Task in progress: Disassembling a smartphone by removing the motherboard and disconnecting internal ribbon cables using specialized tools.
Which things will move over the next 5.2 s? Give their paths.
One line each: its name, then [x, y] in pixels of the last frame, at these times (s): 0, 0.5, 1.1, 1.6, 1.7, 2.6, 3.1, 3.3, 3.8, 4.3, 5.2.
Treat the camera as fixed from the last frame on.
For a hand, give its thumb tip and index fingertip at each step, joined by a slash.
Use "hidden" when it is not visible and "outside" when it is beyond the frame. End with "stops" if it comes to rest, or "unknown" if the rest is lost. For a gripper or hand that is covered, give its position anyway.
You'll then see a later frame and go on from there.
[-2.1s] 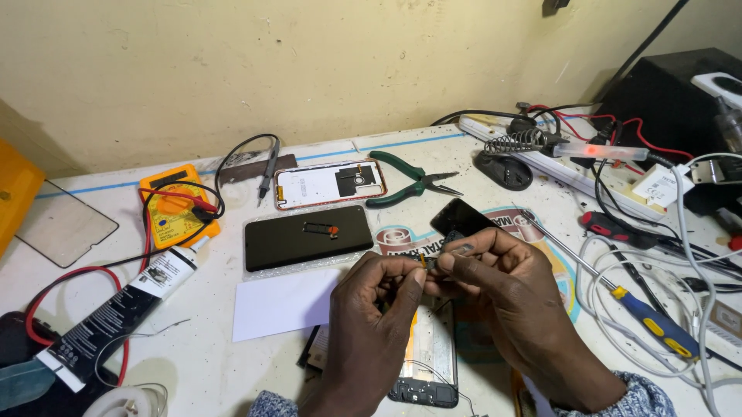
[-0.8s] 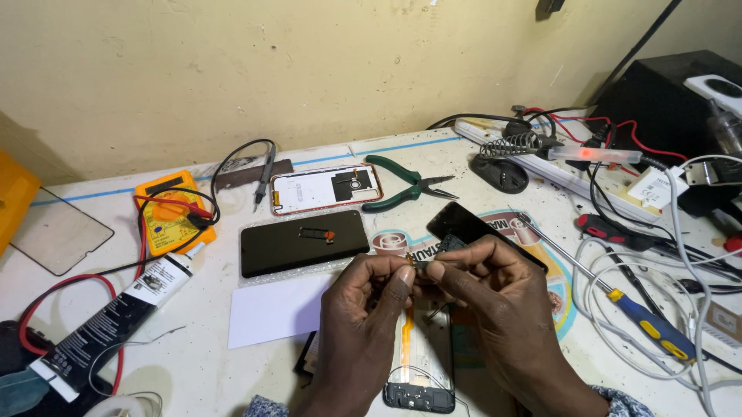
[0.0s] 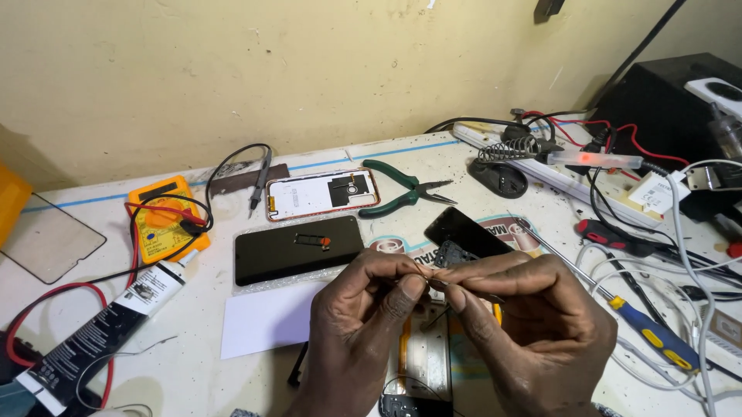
left hand: [417, 283]/[424, 276] [418, 284]/[427, 278] [414, 284]/[421, 276] [412, 281]/[419, 279] [411, 281]/[420, 278] [414, 279]/[423, 281] [420, 282]/[426, 290] [421, 283]/[427, 291] [418, 281]/[422, 284] [418, 281]/[425, 284] [424, 287]/[431, 282]
right hand: [452, 293]/[475, 290] [448, 292]/[473, 291] [445, 291]/[469, 290] [444, 294]/[464, 293] [442, 295]/[462, 294] [442, 287]/[464, 285] [450, 288]/[448, 285] [449, 288]/[448, 286] [441, 290]/[442, 287] [439, 293]/[446, 286] [441, 289]/[450, 288]

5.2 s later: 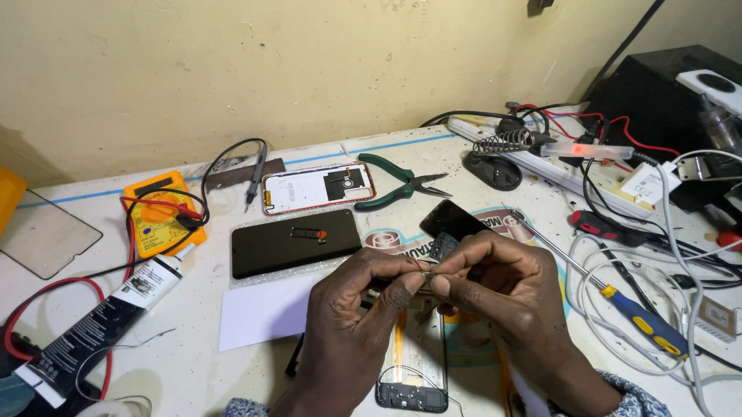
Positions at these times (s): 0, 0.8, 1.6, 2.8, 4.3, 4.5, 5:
small orange flex ribbon cable: [427, 275] [431, 274] [446, 283] [444, 284] [425, 274] [431, 256] [420, 249]
thin metal razor blade: [434, 281] hidden hidden hidden [479, 263] [475, 267] [447, 253]
left hand: [416, 278]/[423, 273] [421, 277]/[431, 272] [435, 282]/[444, 277] [434, 283]/[440, 279] [437, 285]/[443, 266] [419, 268]/[414, 252] [422, 259]/[420, 259]
right hand: [433, 280]/[442, 280] [439, 290]/[442, 282] [445, 293]/[456, 284] [449, 292]/[454, 285] [445, 260]/[445, 259] [443, 260]/[440, 263] [464, 249]/[451, 235]

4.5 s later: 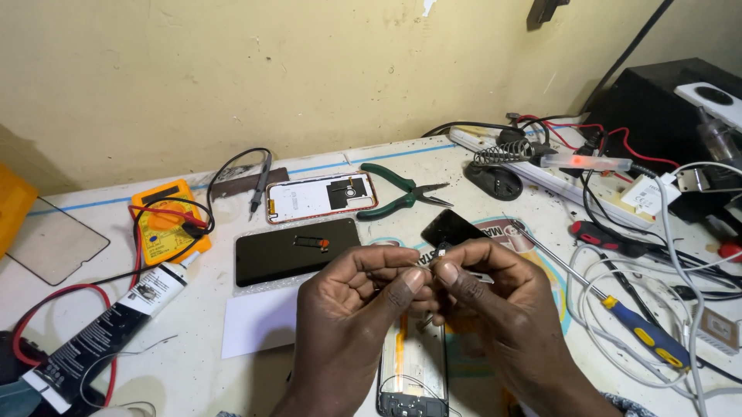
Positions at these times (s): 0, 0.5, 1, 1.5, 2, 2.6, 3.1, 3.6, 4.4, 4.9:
small orange flex ribbon cable: [431, 265] [420, 258] [444, 269] [455, 281] [456, 282] [456, 282] [460, 281] [448, 279] [440, 271] [445, 273]
thin metal razor blade: [474, 276] [447, 262] [452, 270] [497, 289] [499, 291] [498, 291] hidden hidden [481, 279] [479, 277]
left hand: [419, 277]/[415, 261] [422, 268]/[420, 268] [437, 279]/[440, 269] [449, 290]/[449, 287] [451, 294]/[449, 289] [450, 292]/[453, 292] [453, 293]/[457, 282] [441, 286]/[453, 261] [436, 288]/[446, 266] [442, 290]/[451, 270]
right hand: [443, 269]/[441, 272] [464, 259]/[451, 244] [460, 281]/[457, 260] [469, 294]/[481, 282] [471, 294]/[479, 285] [469, 297]/[478, 287] [469, 299]/[480, 278] [455, 275]/[467, 271] stops

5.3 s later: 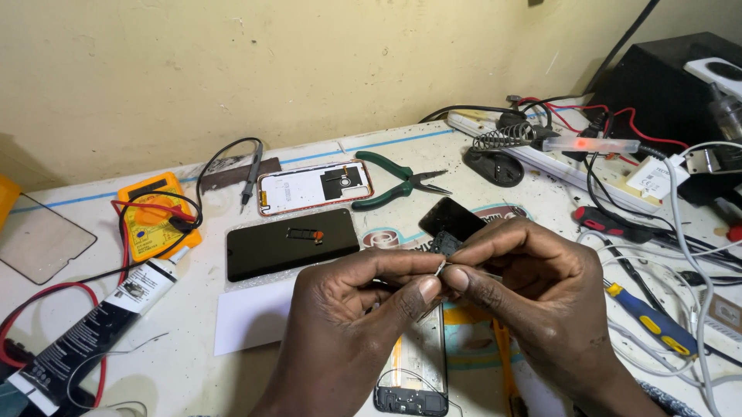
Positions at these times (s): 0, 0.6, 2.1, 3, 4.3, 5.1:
small orange flex ribbon cable: [441, 268] [435, 275] hidden [427, 289] [448, 263] [436, 312]
left hand: [437, 285]/[448, 264] [431, 286]/[444, 265] [391, 247]/[404, 264] [421, 264]/[421, 278] [421, 271]/[398, 179] [405, 301]/[385, 264]
right hand: [452, 274]/[459, 268] [443, 273]/[453, 278] [356, 406]/[356, 401] [425, 317]/[440, 307] [476, 264]/[484, 255] [453, 295]/[453, 304]

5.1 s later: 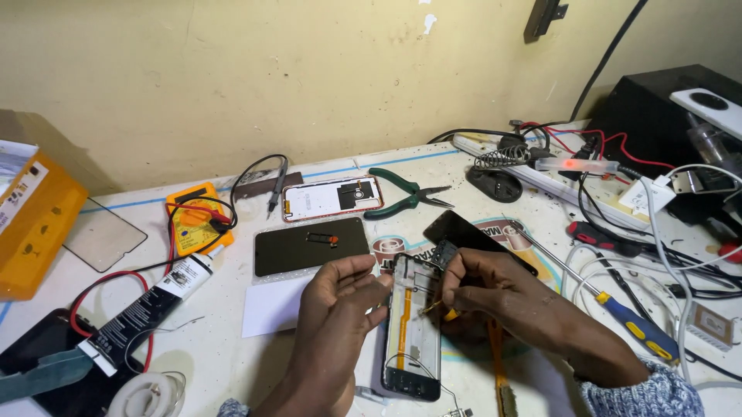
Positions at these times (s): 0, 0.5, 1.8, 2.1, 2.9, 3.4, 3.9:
small orange flex ribbon cable: [432, 306] [434, 305] [436, 293] [435, 291] [429, 290] [430, 290] [432, 276]
opened smartphone chassis: [413, 328] [416, 297] [417, 309] [419, 308] [423, 304] [420, 303] [422, 288]
left hand: [404, 292]/[390, 263] [406, 322]/[417, 290] [424, 315]/[423, 294] [422, 310]/[425, 296] [423, 303]/[429, 300] [420, 303]/[428, 294] [411, 300]/[423, 297]
right hand: [447, 291]/[447, 299] [449, 291]/[453, 298] [452, 281]/[453, 289] [450, 283]/[450, 288] [433, 278]/[446, 281] [435, 275]/[453, 281] [467, 283]/[470, 283]

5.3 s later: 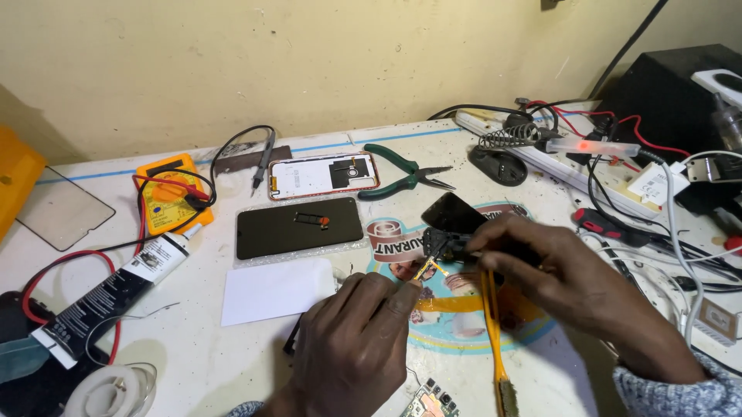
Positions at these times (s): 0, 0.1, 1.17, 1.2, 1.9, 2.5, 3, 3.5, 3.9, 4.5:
opened smartphone chassis: [417, 278] [419, 279] [410, 298] [411, 298] [415, 289] [409, 294] [408, 289] stops
green precision screwdriver: [482, 254] [485, 255] [533, 272] [531, 273] [527, 275] [528, 280] [525, 278] [530, 272] [532, 269] [531, 275]
left hand: [398, 292]/[418, 286] [398, 295]/[424, 284] [404, 305]/[427, 296] [404, 305]/[428, 296] [403, 308]/[427, 290] [403, 301]/[431, 283] [400, 295]/[427, 277] stops
right hand: [485, 258]/[470, 254] [511, 229]/[493, 227] [463, 286]/[475, 280] [461, 288]/[473, 285] [453, 279]/[468, 283] [453, 279]/[467, 284] [456, 275]/[465, 276] [452, 265]/[477, 267] [457, 261]/[481, 263] [457, 265]/[475, 270]

